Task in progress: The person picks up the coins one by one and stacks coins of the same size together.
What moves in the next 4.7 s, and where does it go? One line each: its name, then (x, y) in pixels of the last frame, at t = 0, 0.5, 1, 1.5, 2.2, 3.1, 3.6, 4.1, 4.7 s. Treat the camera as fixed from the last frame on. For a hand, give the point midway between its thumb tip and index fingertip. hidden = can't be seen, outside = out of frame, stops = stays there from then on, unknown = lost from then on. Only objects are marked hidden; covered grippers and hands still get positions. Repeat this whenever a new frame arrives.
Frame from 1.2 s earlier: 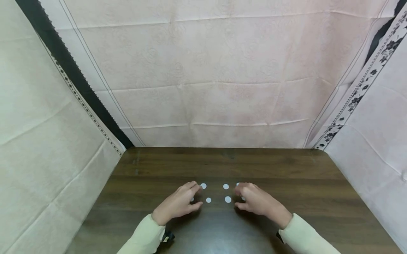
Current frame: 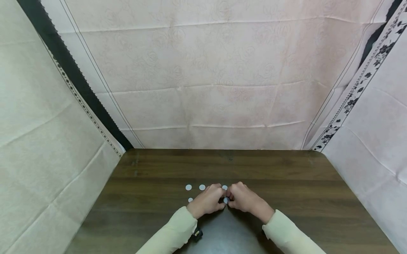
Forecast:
large silver coin: (226, 200) (225, 199) (226, 200) (223, 204) (217, 215) (207, 217) stops
left hand: (223, 203) (223, 202) (223, 202) (222, 206) (214, 217) (204, 220) stops
right hand: (228, 202) (227, 202) (227, 203) (225, 206) (219, 216) (210, 220) (215, 214) (232, 205) (241, 200)

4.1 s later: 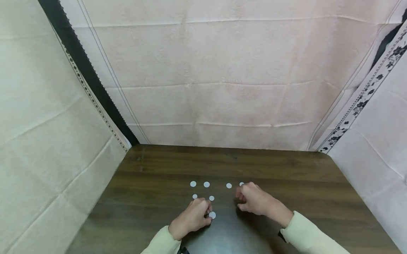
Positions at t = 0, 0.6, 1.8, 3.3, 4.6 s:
right hand: (237, 203) (245, 198) (246, 198) (248, 199) (241, 201)

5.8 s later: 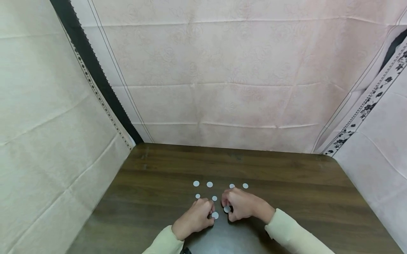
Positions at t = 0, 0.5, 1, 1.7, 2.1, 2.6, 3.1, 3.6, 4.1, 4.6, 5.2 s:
large silver coin: (227, 210) (220, 215) (217, 216) stops
right hand: (227, 211) (221, 218) (218, 218) (216, 218) (215, 218) (215, 217) (216, 217) (216, 217) (219, 217) (218, 217) (225, 201)

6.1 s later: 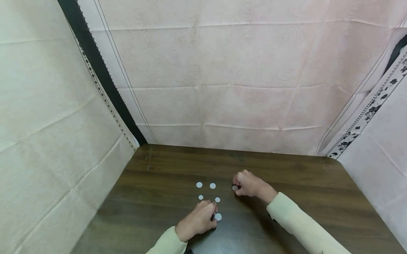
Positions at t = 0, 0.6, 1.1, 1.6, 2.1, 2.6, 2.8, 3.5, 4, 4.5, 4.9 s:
medium silver coin: (235, 188) (235, 188) (234, 188) (237, 189) (237, 195) (235, 204) (234, 208) (232, 215) stops
left hand: (213, 219) (214, 218) (213, 219) (213, 219) (213, 219) (213, 218) (213, 220) (214, 219) (221, 219) stops
right hand: (234, 189) (234, 190) (235, 192) (236, 192) (236, 197) (235, 205) (234, 209) (232, 216) stops

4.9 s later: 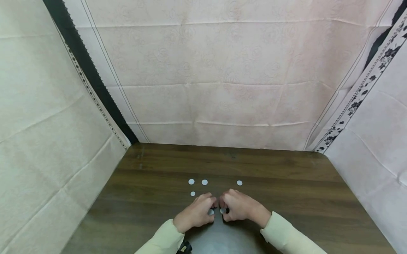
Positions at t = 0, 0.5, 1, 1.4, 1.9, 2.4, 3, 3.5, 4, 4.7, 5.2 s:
medium silver coin: (239, 183) (239, 183) (239, 183) (239, 183) (239, 183) (239, 183) (239, 183) (239, 182) (240, 183) (237, 188) (235, 193)
left hand: (213, 213) (213, 213) (216, 212) (221, 212) stops
right hand: (223, 212) (222, 212) (223, 212) (227, 209) (239, 191) (240, 183) (241, 185) (241, 182) (242, 184) (237, 191) (234, 194)

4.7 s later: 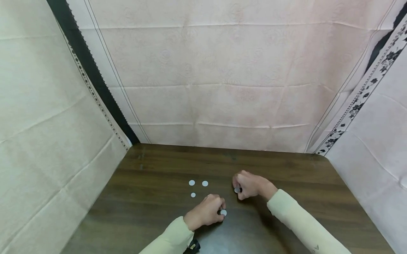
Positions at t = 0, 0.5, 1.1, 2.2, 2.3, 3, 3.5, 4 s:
medium silver coin: (237, 190) (235, 194) (234, 205) (227, 213) stops
right hand: (237, 192) (235, 195) (233, 206) (227, 215) (227, 215) stops

